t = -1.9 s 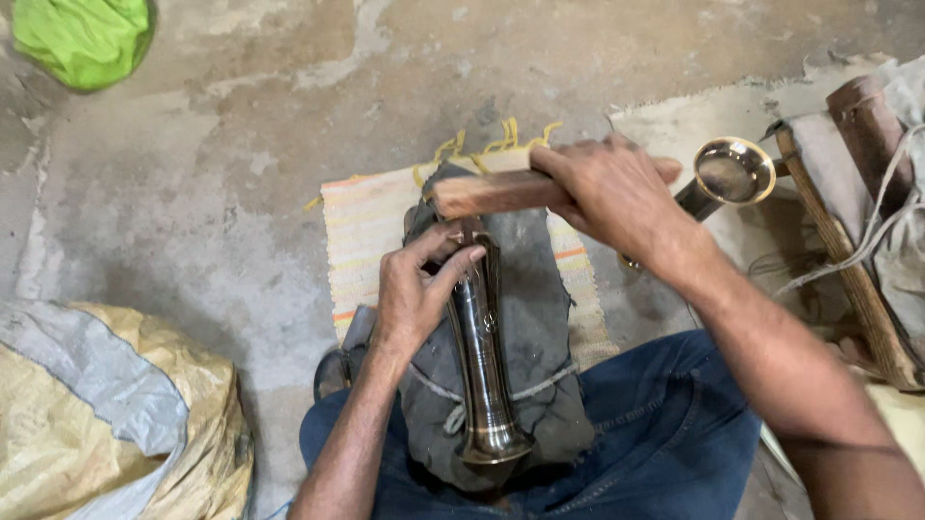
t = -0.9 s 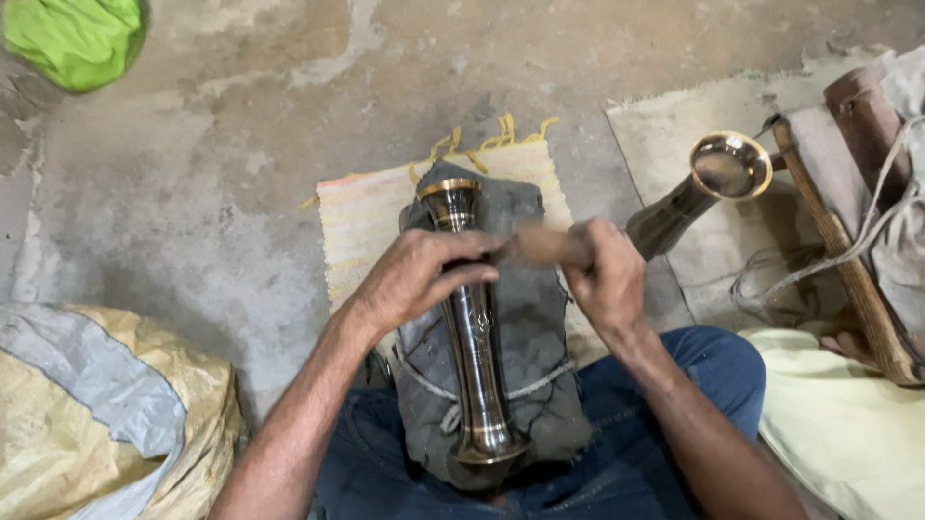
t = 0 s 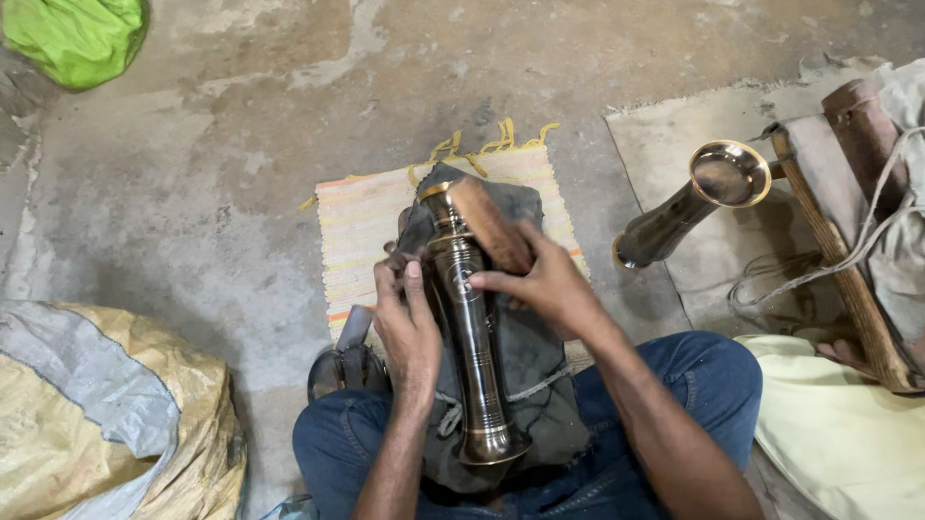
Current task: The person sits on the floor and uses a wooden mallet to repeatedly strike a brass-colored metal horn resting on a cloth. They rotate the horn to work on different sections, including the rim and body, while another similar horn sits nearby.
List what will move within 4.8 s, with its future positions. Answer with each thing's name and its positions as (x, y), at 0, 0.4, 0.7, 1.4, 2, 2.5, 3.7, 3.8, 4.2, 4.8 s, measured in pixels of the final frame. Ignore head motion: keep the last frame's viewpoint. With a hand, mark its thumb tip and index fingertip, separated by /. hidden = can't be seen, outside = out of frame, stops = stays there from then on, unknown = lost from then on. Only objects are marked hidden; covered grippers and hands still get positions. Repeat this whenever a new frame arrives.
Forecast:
wooden mallet stick: (506, 246) (503, 254) (514, 245) (508, 250) (517, 246) (505, 248) (561, 188) (571, 181) (564, 208) (563, 215)
small metal chisel: (397, 264) (403, 269) (391, 266) (392, 272) (385, 265) (400, 264) (487, 202) (488, 203) (492, 213) (493, 217)
left hand: (410, 267)/(410, 263) (412, 273)/(405, 265) (402, 275)/(404, 266) (404, 283)/(411, 279) (396, 271)/(404, 266) (406, 272)/(409, 265) (491, 227)/(482, 193) (489, 230)/(482, 197) (492, 237)/(487, 201) (491, 241)/(485, 211)
right hand: (475, 283)/(498, 233) (477, 284)/(492, 237) (488, 281)/(497, 230) (489, 282)/(494, 227) (499, 278)/(502, 234) (484, 286)/(490, 227) (560, 213)/(565, 168) (555, 206)/(576, 179) (566, 218)/(582, 190) (567, 231)/(578, 203)

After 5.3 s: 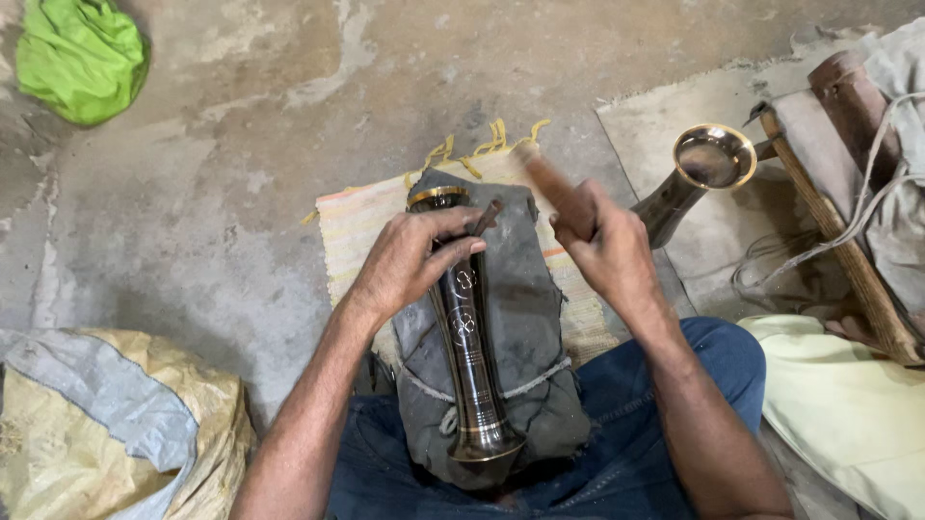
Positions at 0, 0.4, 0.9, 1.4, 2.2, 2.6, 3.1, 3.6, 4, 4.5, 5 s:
wooden mallet stick: (569, 205) (524, 235) (489, 187) (508, 205) (514, 222) (483, 246) (515, 223) (546, 189) (550, 194) (575, 188) (551, 210)
small metal chisel: (483, 221) (427, 266) (434, 261) (443, 271) (446, 290) (387, 276) (405, 251) (467, 196) (473, 209) (486, 206) (481, 217)
left hand: (482, 247)/(480, 212) (451, 271)/(434, 250) (453, 270)/(431, 245) (463, 279)/(444, 255) (466, 290)/(446, 278) (398, 283)/(403, 281) (420, 256)/(408, 238) (472, 224)/(462, 188) (478, 230)/(468, 195) (482, 235)/(479, 205) (480, 242)/(475, 210)
right hand: (558, 231)/(568, 200) (541, 256)/(526, 221) (505, 203)/(496, 171) (517, 209)/(507, 186) (522, 221)/(510, 196) (455, 291)/(479, 218) (496, 254)/(503, 206) (546, 215)/(551, 181) (555, 206)/(568, 182) (551, 213)/(565, 182) (558, 225)/(568, 195)

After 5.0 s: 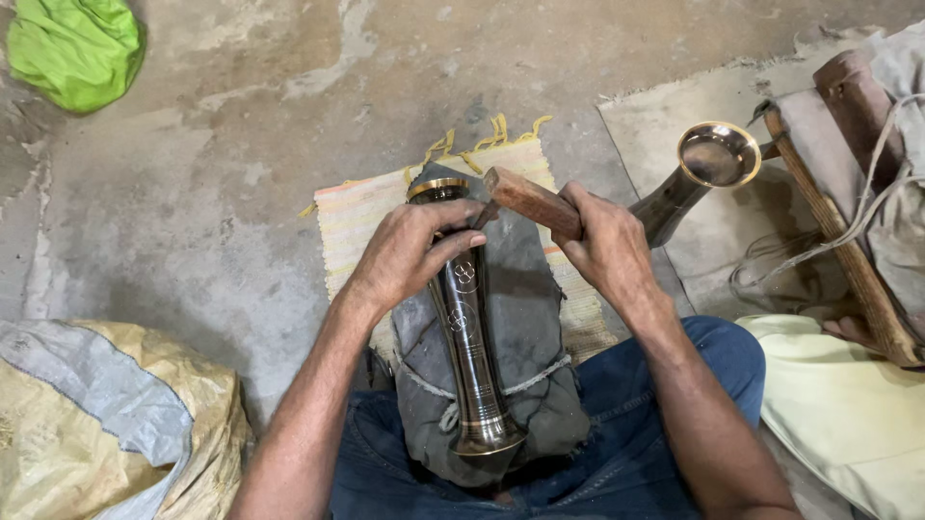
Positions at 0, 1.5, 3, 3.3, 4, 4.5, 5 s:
wooden mallet stick: (552, 211) (482, 174) (483, 222) (486, 238) (512, 240) (540, 220) (569, 210)
small metal chisel: (483, 217) (430, 252) (377, 280) (402, 279) (388, 260) (484, 204) (497, 207)
left hand: (482, 242)/(477, 210) (448, 268)/(426, 243) (393, 285)/(385, 272) (412, 289)/(409, 279) (402, 270)/(405, 267) (489, 230)/(476, 189) (499, 229)/(488, 198)
right hand: (559, 227)/(568, 197) (510, 199)/(494, 175) (480, 262)/(479, 201) (466, 284)/(493, 213) (490, 276)/(488, 233) (542, 247)/(545, 200) (567, 225)/(580, 199)

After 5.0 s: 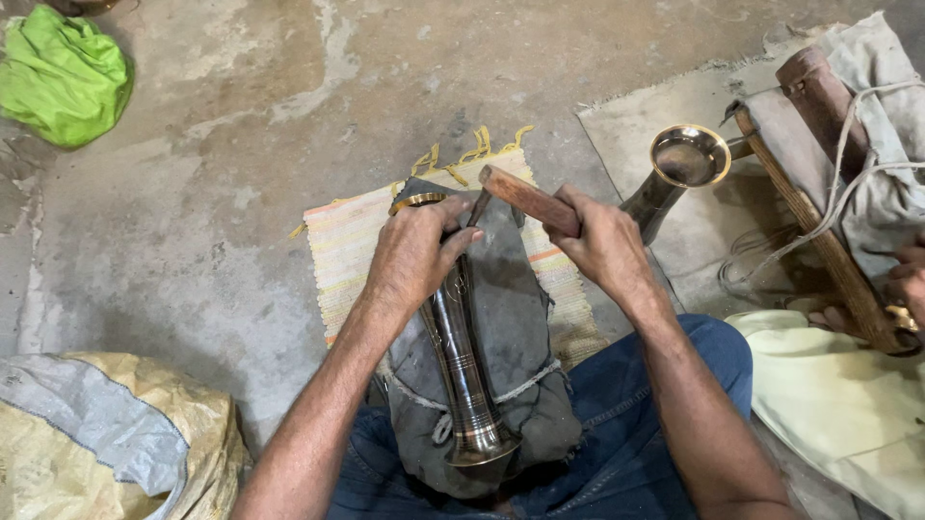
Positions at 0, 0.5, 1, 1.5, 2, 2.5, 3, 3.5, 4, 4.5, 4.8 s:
wooden mallet stick: (549, 211) (559, 197) (538, 216) (521, 216) (461, 238) (466, 242) (517, 213) (555, 197) (557, 200) (540, 221) (527, 215)
small metal chisel: (476, 212) (483, 209) (481, 218) (454, 225) (373, 249) (375, 245) (463, 212) (473, 210) (481, 212) (479, 229) (431, 228)
left hand: (479, 233)/(466, 203) (482, 234)/(473, 205) (476, 246)/(468, 220) (464, 247)/(454, 214) (380, 262)/(391, 259) (382, 255)/(383, 249) (469, 238)/(454, 201) (475, 233)/(468, 202) (475, 240)/(472, 209) (476, 250)/(473, 223) (447, 248)/(437, 216)
right hand: (548, 225)/(559, 199) (547, 230)/(558, 203) (542, 237)/(553, 210) (535, 234)/(547, 209) (454, 273)/(472, 213) (462, 276)/(466, 228) (520, 241)/(527, 200) (546, 217)/(561, 191) (543, 243)/(560, 227) (544, 236)/(562, 215) (534, 244)/(541, 215)

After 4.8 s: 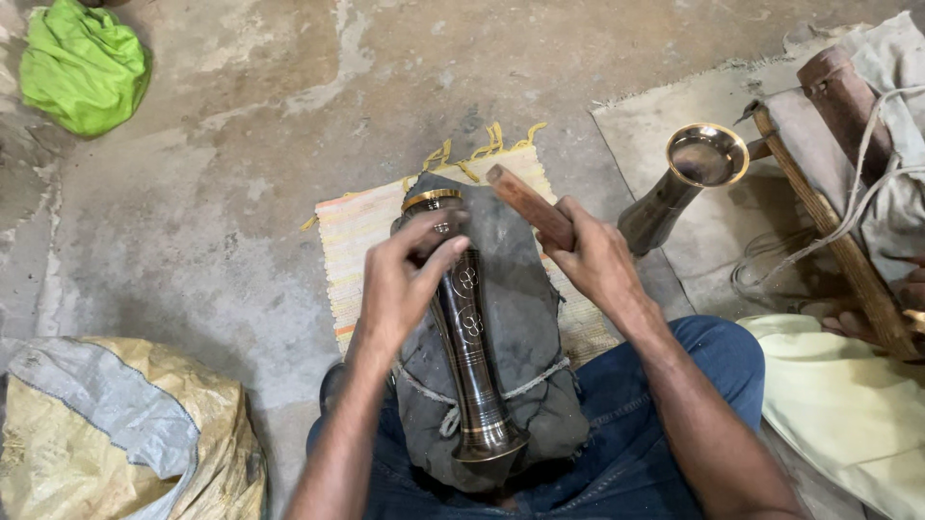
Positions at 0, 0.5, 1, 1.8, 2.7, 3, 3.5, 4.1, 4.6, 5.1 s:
dark engraved brass vase: (464, 329) (468, 334) (470, 336) (473, 344) (473, 328) (480, 321) (479, 328) (216, 340) (236, 334) (241, 332)
wooden mallet stick: (546, 218) (496, 185) (510, 212) (525, 242) (573, 272) (595, 311) (597, 331) stops
small metal chisel: (445, 228) (435, 264) (442, 273) hidden (413, 380) hidden hidden hidden hidden (250, 414)
left hand: (460, 248)/(451, 216) (454, 275)/(433, 257) (459, 281)/(440, 270) (468, 302)/(452, 294) (424, 384)/(425, 362) (483, 392)/(513, 362) (471, 377)/(520, 367) (220, 310)/(167, 316) (247, 319)/(206, 326) (260, 396)/(260, 393)
right hand: (547, 247)/(555, 217) (510, 206)/(510, 177) (516, 213)/(506, 189) (540, 244)/(519, 212) (570, 294)/(583, 263) (578, 298)/(575, 272) (576, 277)/(582, 251) (446, 490)/(422, 440) (336, 489)/(294, 440) (412, 412)/(388, 362)

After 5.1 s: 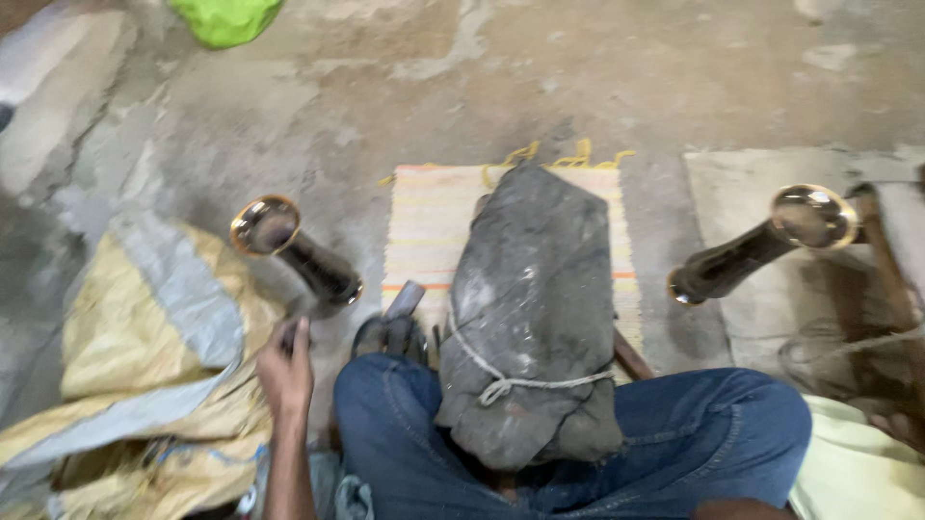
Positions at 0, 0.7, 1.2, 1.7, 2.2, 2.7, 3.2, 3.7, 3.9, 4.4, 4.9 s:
dark engraved brass vase: (754, 248) (740, 239) (540, 302) (532, 318) (521, 320) (534, 314) (535, 314) (537, 313) (538, 311) (544, 307) (545, 303)
wooden mallet stick: (627, 355) (627, 355) (627, 355) (622, 358) (616, 360) (612, 362) (663, 173) (642, 138) (652, 151) (669, 247) (685, 251)
small metal chisel: (289, 339) (396, 341) (441, 335) (493, 288) (501, 239) (513, 232) (513, 239) (514, 238) (528, 227) (591, 236) (597, 236)
left hand: (304, 325)/(302, 324) (417, 331)/(419, 326) (465, 334)/(457, 324) (499, 290)/(502, 272) (514, 244)/(501, 226) (530, 243)/(509, 224) (532, 248)/(508, 227) (533, 250)/(510, 237) (541, 243)/(524, 227) (585, 254)/(594, 221) (582, 257)/(597, 227)
right hand: (489, 355)/(494, 297) (727, 230)/(755, 207) (537, 393)/(513, 367) (540, 221)/(594, 166) (511, 210)/(520, 170) (595, 335)/(601, 322) (628, 219)/(642, 188) (617, 182)/(603, 153) (627, 203)/(628, 175) (647, 279)/(665, 261) (646, 279)/(670, 262)

